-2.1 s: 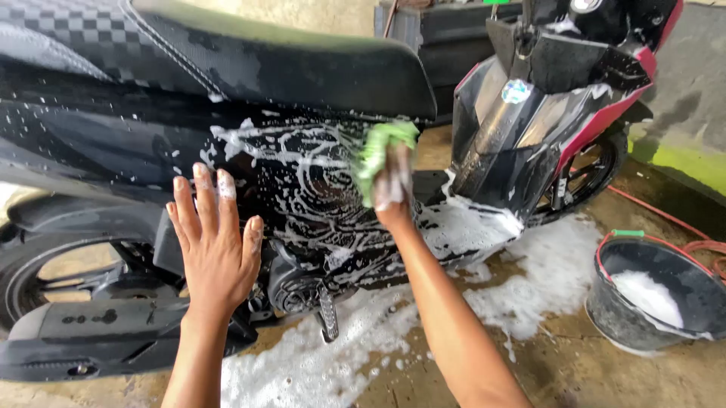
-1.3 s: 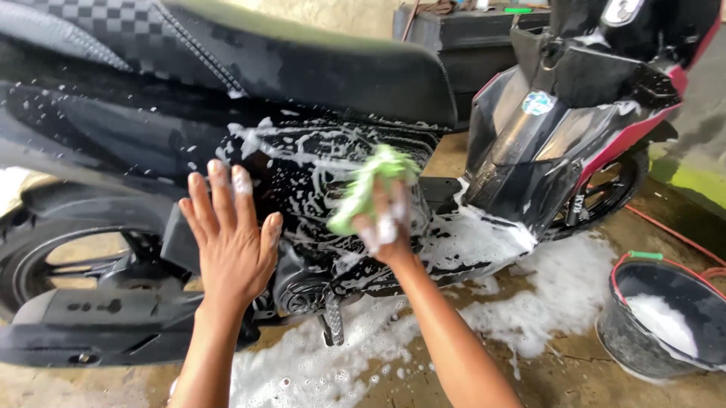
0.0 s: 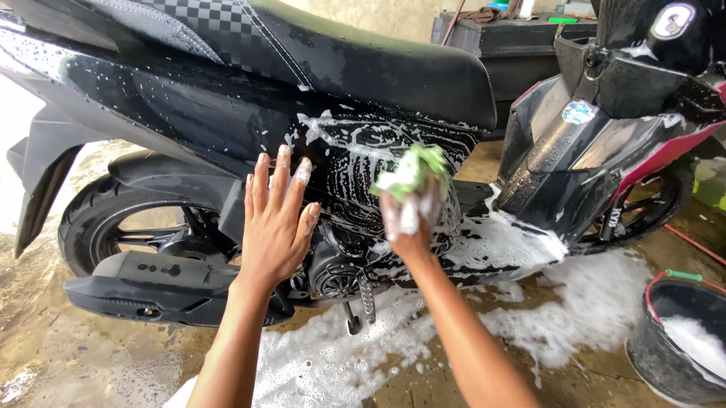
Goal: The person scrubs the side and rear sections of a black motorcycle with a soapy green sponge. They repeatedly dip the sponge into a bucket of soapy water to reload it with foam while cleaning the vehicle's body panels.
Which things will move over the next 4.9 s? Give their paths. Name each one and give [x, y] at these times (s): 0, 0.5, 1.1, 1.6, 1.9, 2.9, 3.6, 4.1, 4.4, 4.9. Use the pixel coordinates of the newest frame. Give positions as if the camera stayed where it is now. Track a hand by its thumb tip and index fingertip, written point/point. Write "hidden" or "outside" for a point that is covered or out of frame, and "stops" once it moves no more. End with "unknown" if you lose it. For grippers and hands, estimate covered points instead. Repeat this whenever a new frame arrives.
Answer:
green sponge mitt: [412, 175] [406, 161] [397, 159] [393, 165] [397, 168] [391, 204] [384, 245] [412, 245] [442, 190] [410, 155]
left hand: [318, 205]/[309, 161] [319, 205]/[309, 161] [322, 208]/[307, 164] [315, 212]/[303, 170] [302, 216]/[304, 165] [296, 227]/[304, 163] [293, 224]/[304, 164] [294, 225]/[309, 164] [297, 222]/[311, 163] [298, 219]/[307, 163]
right hand: [380, 182]/[390, 175] [398, 168]/[407, 154] [403, 160]/[409, 128] [371, 167]/[387, 144] [362, 183]/[385, 153] [353, 222]/[368, 191] [372, 287]/[360, 239] [396, 261]/[392, 237] [446, 168]/[463, 168] [399, 152]/[411, 129]

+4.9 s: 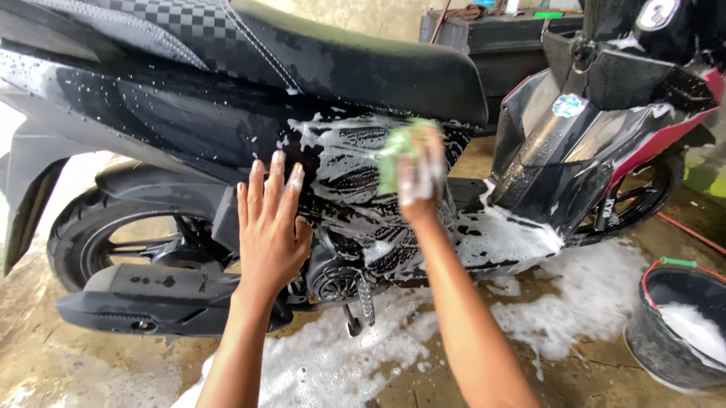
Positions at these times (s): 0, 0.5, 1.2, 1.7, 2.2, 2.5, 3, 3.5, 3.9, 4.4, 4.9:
green sponge mitt: [406, 155] [383, 158] [453, 219] [375, 206] [450, 215] [400, 172] [449, 194] [404, 166] [401, 151] [339, 146] [446, 176]
left hand: [295, 224]/[303, 167] [298, 224]/[301, 164] [295, 219]/[297, 161] [301, 218]/[292, 166] [301, 214]/[291, 157] [309, 196]/[279, 154] [305, 195]/[284, 151] [308, 197]/[283, 150] [307, 197]/[292, 151] [312, 201]/[291, 157] [315, 202]/[293, 156]
right hand: [395, 152]/[407, 129] [368, 163]/[384, 130] [453, 224]/[457, 221] [338, 237]/[344, 204] [448, 219]/[460, 205] [391, 175]/[412, 147] [439, 204]/[453, 187] [390, 166]/[411, 136] [393, 161]/[405, 133] [306, 156]/[314, 115] [438, 168]/[449, 153]

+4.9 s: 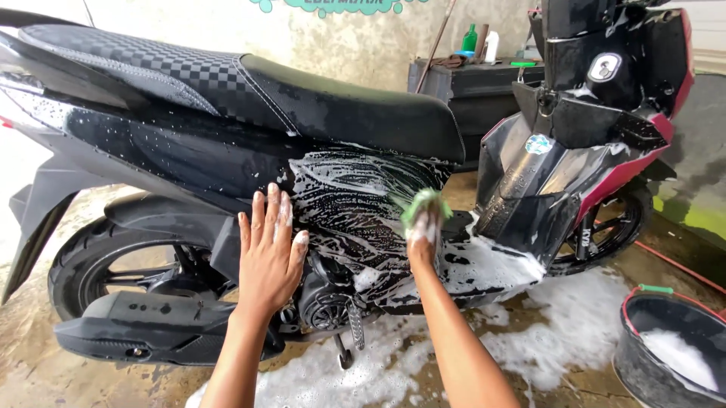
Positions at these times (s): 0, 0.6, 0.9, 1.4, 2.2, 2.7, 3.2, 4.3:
green sponge mitt: [425, 211] [356, 216] [436, 242] [379, 200] [387, 194] [421, 193] [353, 196] [392, 190]
right hand: [417, 203]/[427, 190] [313, 247]/[347, 187] [430, 217]/[437, 221] [362, 214]/[369, 176] [375, 199]/[393, 173] [411, 194]/[424, 170] [327, 213]/[339, 175] [386, 191]/[390, 171]

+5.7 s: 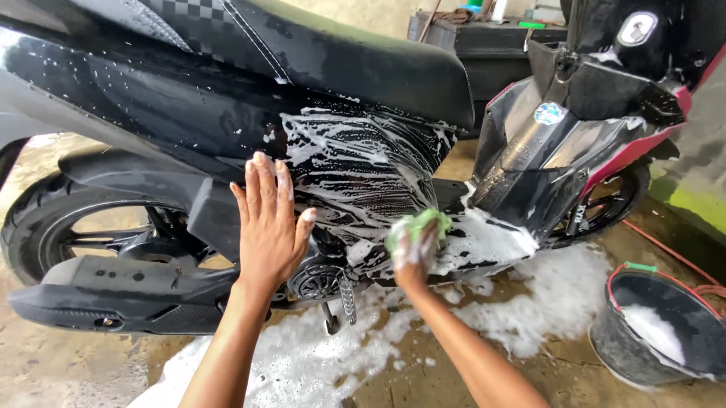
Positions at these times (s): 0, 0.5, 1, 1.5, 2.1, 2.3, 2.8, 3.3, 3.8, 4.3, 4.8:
green sponge mitt: [416, 233] [374, 239] [449, 245] [546, 275] [551, 341] [553, 362] outside [538, 390] [508, 392] [520, 376] [538, 354]
black bucket with red handle: [658, 326] [658, 326] [658, 326] [658, 326] [664, 340] [658, 348] [621, 374] [552, 368] stops
left hand: [315, 209]/[283, 162] [359, 238]/[344, 193] [365, 269]/[378, 222] [457, 297]/[472, 249] [525, 386]/[534, 339] [525, 381]/[533, 338] [529, 395]/[552, 357] outside/[531, 396] outside/[499, 407] outside/[490, 390] [504, 386]/[497, 342]
right hand: [406, 234]/[419, 214] [351, 273]/[349, 244] [437, 249]/[440, 236] [586, 273]/[571, 269] [596, 336]/[596, 348] [587, 351]/[590, 361] [543, 405]/[550, 407] [548, 370]/[549, 368] [520, 371]/[520, 365] outside/[484, 402] [550, 348]/[545, 333]

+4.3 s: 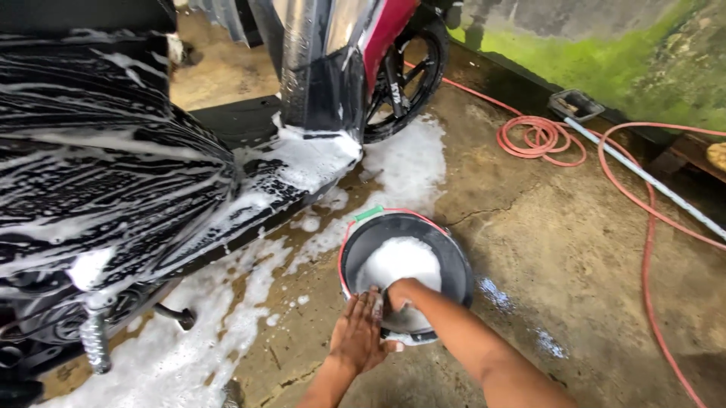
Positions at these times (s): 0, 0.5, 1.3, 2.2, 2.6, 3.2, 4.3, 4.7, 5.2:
green sponge mitt: [406, 266] [403, 246] [410, 224] [236, 178] outside outside outside hidden outside
left hand: [404, 345]/[377, 295] [377, 293]/[361, 255] [380, 292]/[363, 252] [212, 281]/[166, 231] outside unknown
right hand: [391, 310]/[388, 299] [408, 238]/[405, 224] [412, 204]/[427, 204] [254, 155]/[240, 144] outside unknown

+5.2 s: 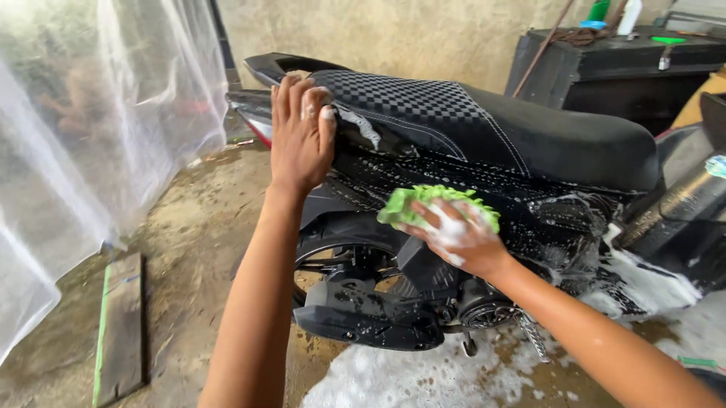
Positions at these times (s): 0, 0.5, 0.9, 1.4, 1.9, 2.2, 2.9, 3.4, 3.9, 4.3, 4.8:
green sponge mitt: [437, 212] [367, 167] [487, 209] [371, 173] [483, 215] [435, 197] [525, 208] [442, 187] [566, 213] [455, 190] [569, 213]
left hand: [329, 110]/[326, 95] [331, 110]/[328, 96] [330, 109]/[326, 98] [327, 110]/[325, 97] [323, 111]/[326, 96] [330, 110]/[330, 99] [327, 110]/[327, 100] [330, 113]/[334, 94] [331, 118]/[332, 90] [387, 137]/[387, 125] [401, 151]/[401, 136]
right hand: [430, 224]/[398, 213] [350, 200]/[337, 187] [444, 237]/[449, 205] [350, 193]/[323, 178] [456, 241]/[446, 219] [403, 224]/[396, 203] [496, 214]/[507, 184] [408, 197]/[421, 162] [555, 212]/[568, 188] [420, 186]/[437, 161] [563, 209]/[569, 192]

